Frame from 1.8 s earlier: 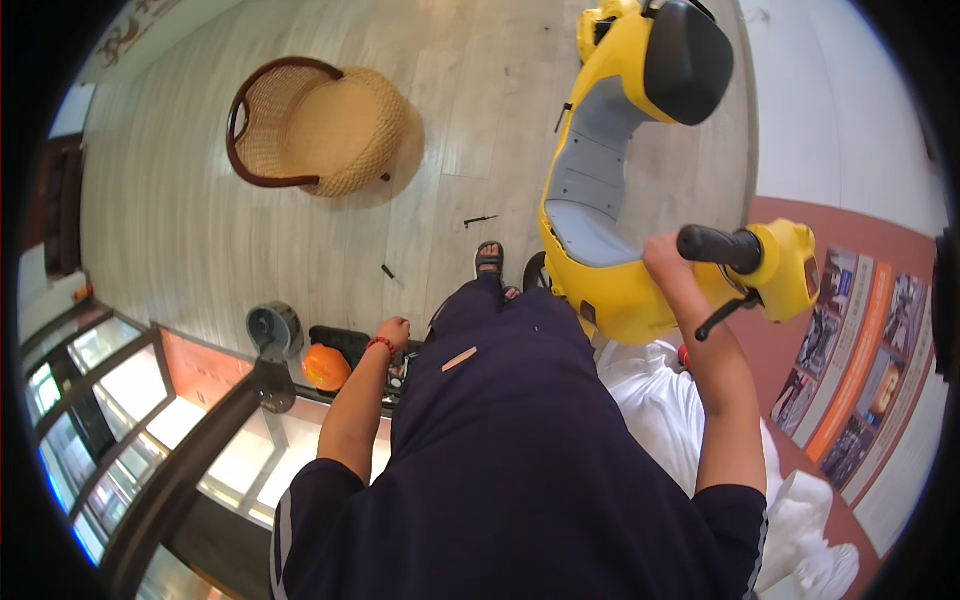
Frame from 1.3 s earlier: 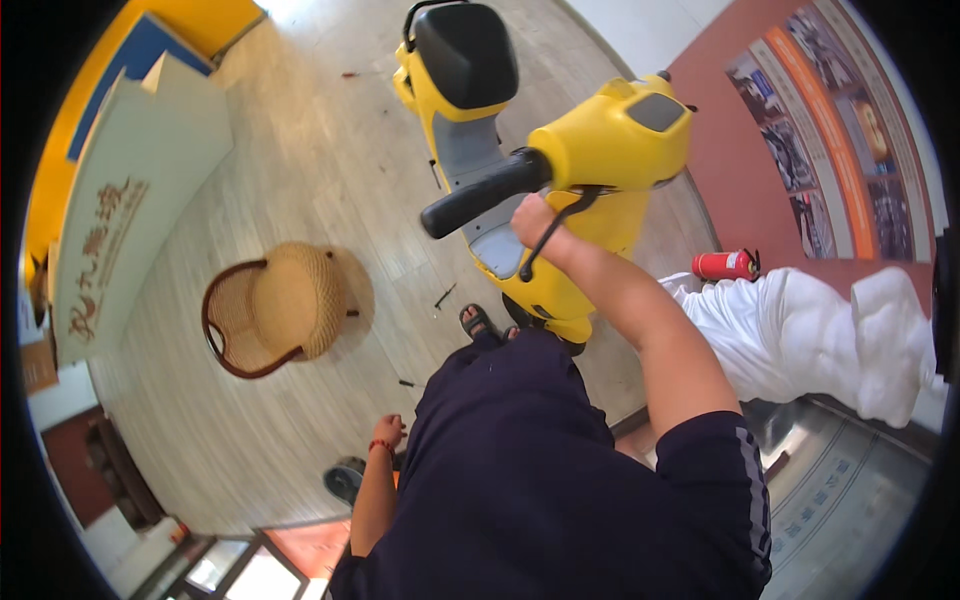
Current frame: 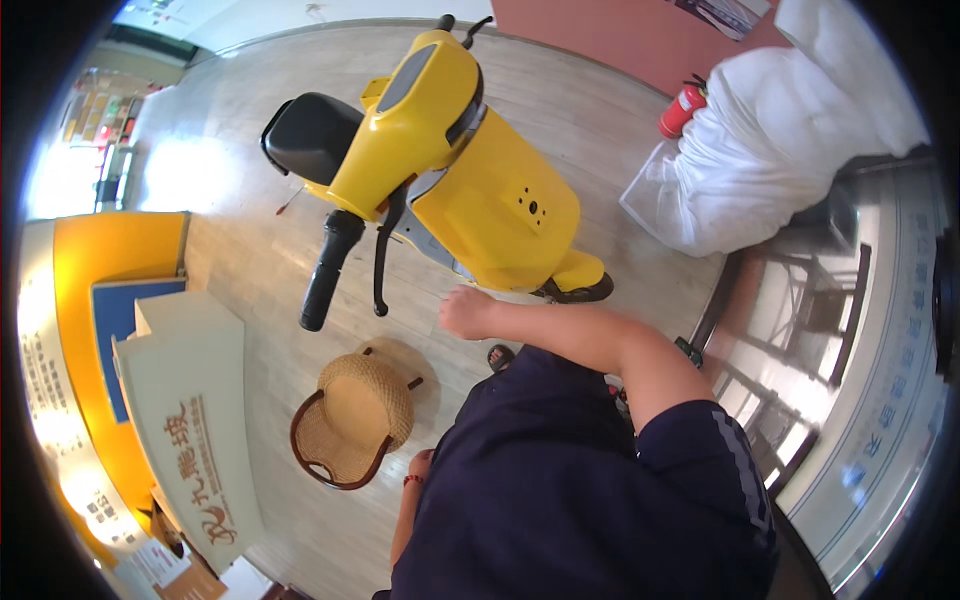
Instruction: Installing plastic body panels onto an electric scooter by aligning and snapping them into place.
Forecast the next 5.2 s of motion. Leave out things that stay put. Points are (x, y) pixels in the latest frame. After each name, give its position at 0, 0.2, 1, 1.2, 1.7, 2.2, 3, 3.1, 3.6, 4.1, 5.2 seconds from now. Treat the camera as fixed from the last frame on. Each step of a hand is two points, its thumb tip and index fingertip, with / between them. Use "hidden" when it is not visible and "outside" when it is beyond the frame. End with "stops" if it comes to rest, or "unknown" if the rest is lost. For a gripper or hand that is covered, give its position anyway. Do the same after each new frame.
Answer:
left hand: (433, 450)/(435, 450) (416, 432)/(417, 428) (394, 388)/(397, 384) (396, 386)/(397, 382) (382, 394)/(384, 391) (335, 374)/(338, 377) (337, 405)/(343, 407) (334, 417)/(340, 418) (321, 370)/(329, 372) (303, 363)/(311, 366) (236, 303)/(243, 308)
right hand: (456, 326)/(460, 323) (556, 311)/(558, 316) (567, 445)/(570, 443) (571, 447)/(573, 448) (551, 440)/(554, 438) (495, 466)/(500, 467) (498, 408)/(500, 407) (504, 400)/(507, 398) (450, 302)/(453, 307) (400, 240)/(403, 248) (299, 224)/(304, 225)

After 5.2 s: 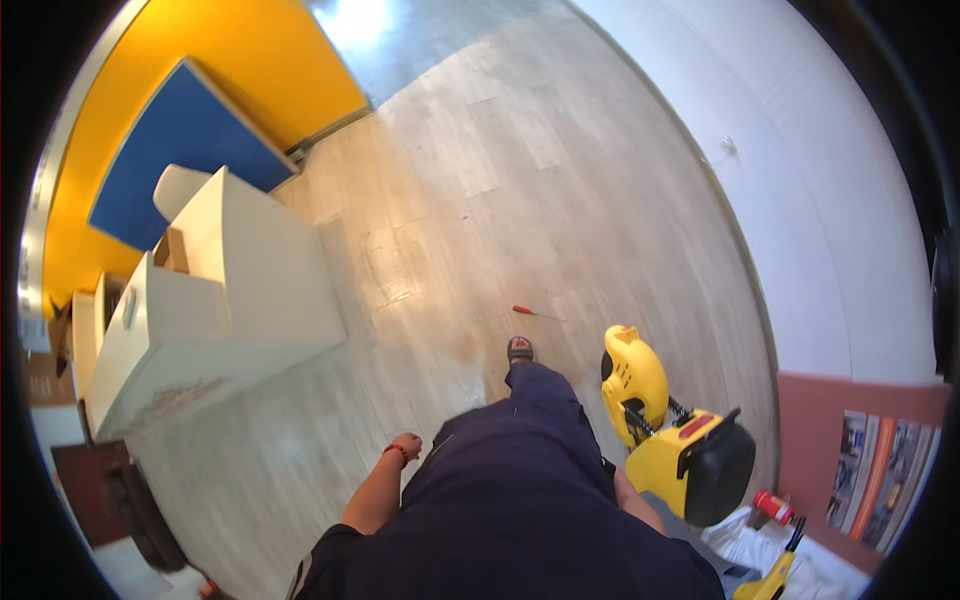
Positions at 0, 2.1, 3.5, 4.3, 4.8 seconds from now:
left hand: (417, 435)/(419, 441) (403, 84)/(401, 92) (645, 104)/(638, 104) (762, 243)/(755, 243) (826, 439)/(822, 443)
right hand: (590, 459)/(591, 462) (538, 158)/(540, 162) (493, 165)/(491, 161) (625, 286)/(624, 280) (689, 416)/(686, 411)

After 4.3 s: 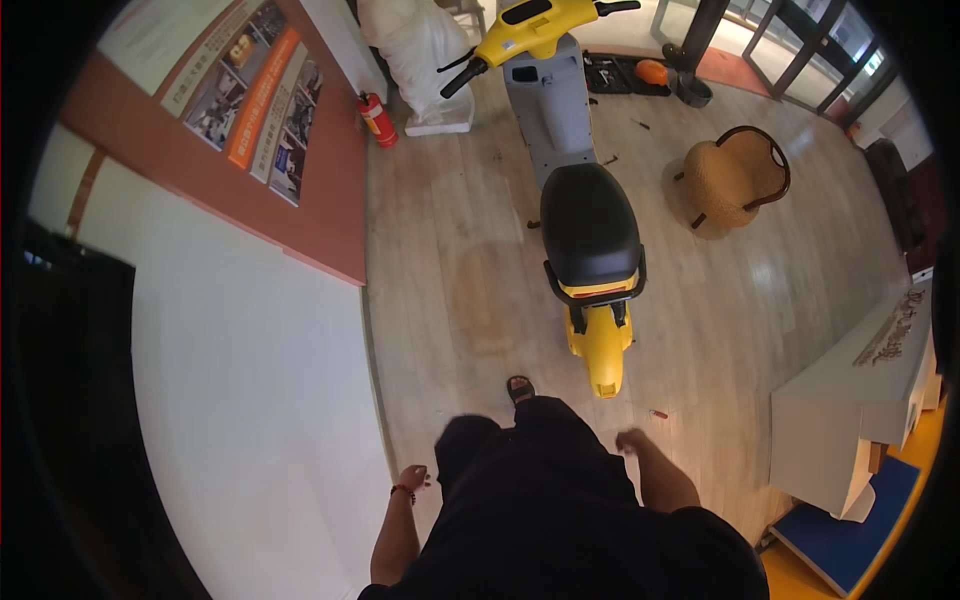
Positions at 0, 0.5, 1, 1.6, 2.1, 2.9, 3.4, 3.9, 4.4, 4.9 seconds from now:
yellow electric scooter: (573, 180) (573, 180) (571, 188) (569, 156) (585, 144) (582, 162) (588, 181) (588, 215) (601, 220) (593, 219)
left hand: (423, 469)/(426, 468) (383, 193)/(383, 189) (468, 108)/(465, 96) (467, 95)/(466, 91) (512, 46)/(514, 43) (479, 81)/(482, 78) (468, 107)/(471, 102) (420, 132)/(423, 126) (447, 145)/(448, 141) (505, 167)/(509, 157)
right hand: (615, 442)/(617, 448) (610, 312)/(606, 316) (598, 345)/(598, 353) (608, 356)/(600, 369) (644, 356)/(638, 369) (628, 378)/(623, 388) (628, 395)/(623, 405) (615, 440)/(608, 447) (623, 456)/(616, 463) (657, 357)/(671, 359)

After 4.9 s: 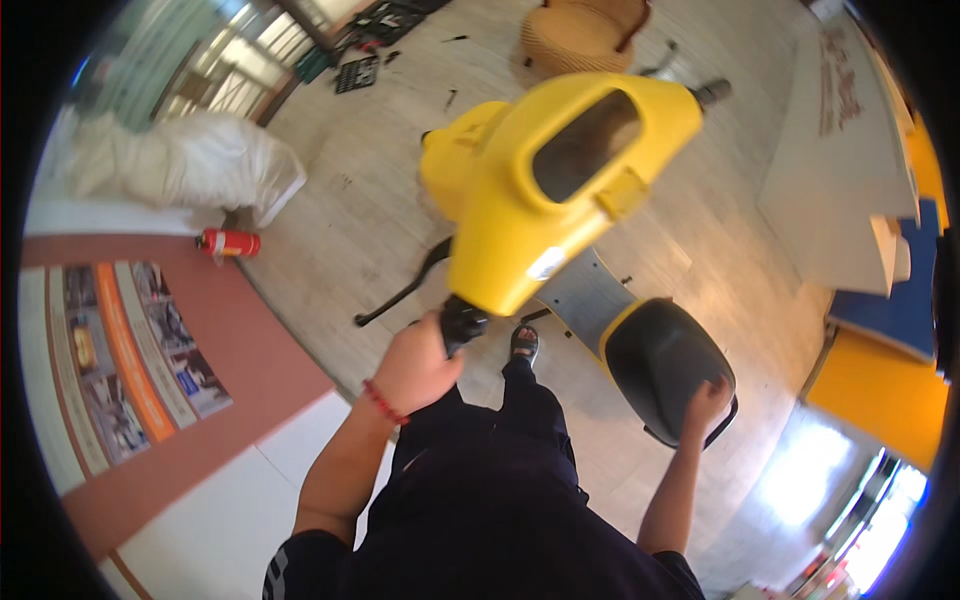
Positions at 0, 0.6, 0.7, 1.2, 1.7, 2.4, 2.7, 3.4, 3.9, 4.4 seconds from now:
yellow electric scooter: (562, 262) (493, 249) (487, 250) (487, 244) (499, 239) (493, 243) (496, 220) (512, 199) (510, 208) (500, 217)
left hand: (455, 348)/(446, 323) (529, 360)/(523, 316) (512, 377)/(507, 314) (363, 367)/(366, 370) (343, 385)/(349, 389) (316, 371)/(321, 373) (316, 354)/(323, 351) (299, 262)/(304, 264) (288, 231)/(289, 237) (290, 221)/(293, 223)
right hand: (707, 383)/(720, 374) (568, 278)/(571, 269) (568, 274)/(572, 267) (558, 268)/(563, 265) (560, 269)/(566, 269) (511, 285)/(517, 297) (515, 292)/(521, 301) (518, 312)/(529, 324) (524, 323)/(535, 331) (530, 324)/(536, 335)

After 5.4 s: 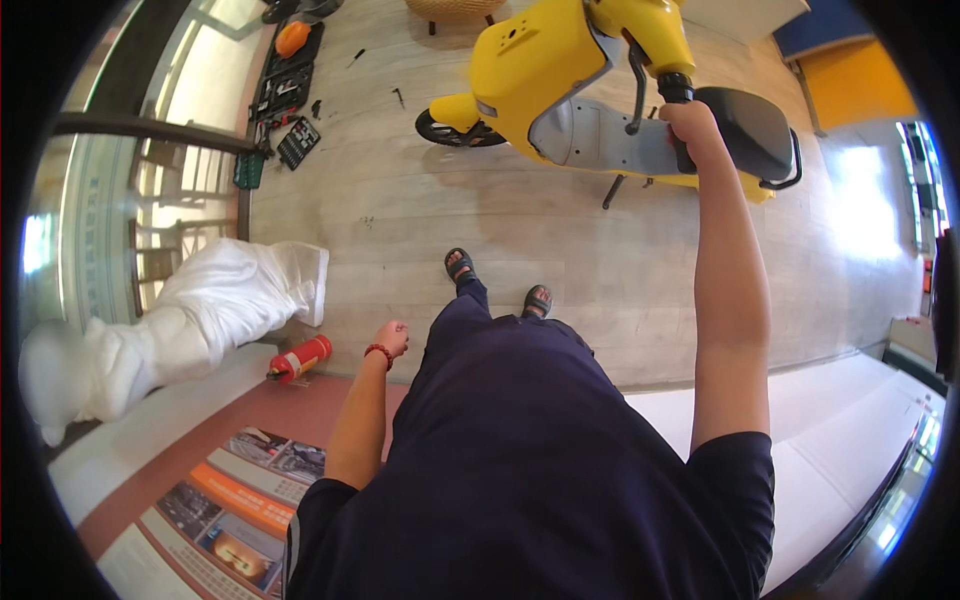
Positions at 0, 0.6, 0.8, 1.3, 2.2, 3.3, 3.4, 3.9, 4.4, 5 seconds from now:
yellow electric scooter: (593, 105) (588, 97) (595, 100) (601, 89) (608, 93) (608, 94) (609, 93) (599, 93) (600, 87) (587, 91)
left hand: (404, 329)/(405, 326) (425, 341)/(430, 349) (422, 331)/(427, 339) (405, 298)/(407, 303) (406, 293)/(407, 303) (415, 283)/(416, 290) (417, 283)/(419, 285) (409, 301)/(413, 308) (420, 309)/(422, 312) (379, 296)/(383, 305)
right hand: (664, 113)/(669, 125) (668, 123)/(672, 131) (667, 135)/(669, 142) (656, 154)/(660, 157) (655, 194)/(664, 192) (655, 213)/(665, 209) (652, 213)/(662, 209) (648, 222)/(659, 217) (647, 256)/(659, 250) (595, 317)/(599, 315)

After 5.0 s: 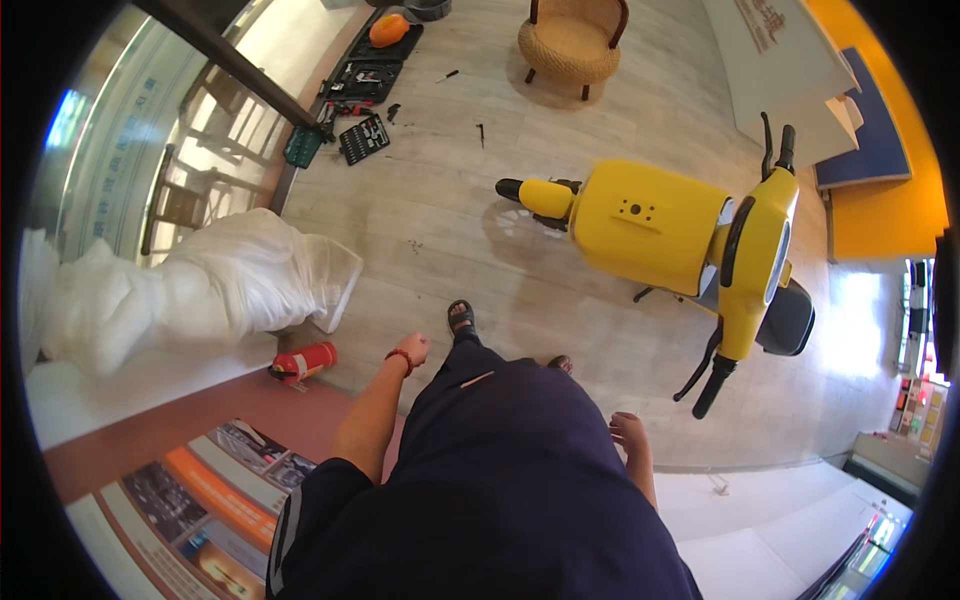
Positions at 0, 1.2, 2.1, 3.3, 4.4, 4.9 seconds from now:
left hand: (424, 342)/(423, 350) (386, 217)/(388, 220) (704, 209)/(704, 221) (734, 218)/(722, 227) (704, 182)/(712, 181) (684, 249)/(698, 247)
right hand: (612, 417)/(612, 414) (686, 337)/(679, 325) (710, 330)/(704, 328) (695, 316)/(698, 321) (672, 285)/(674, 268) (670, 284)/(671, 266)

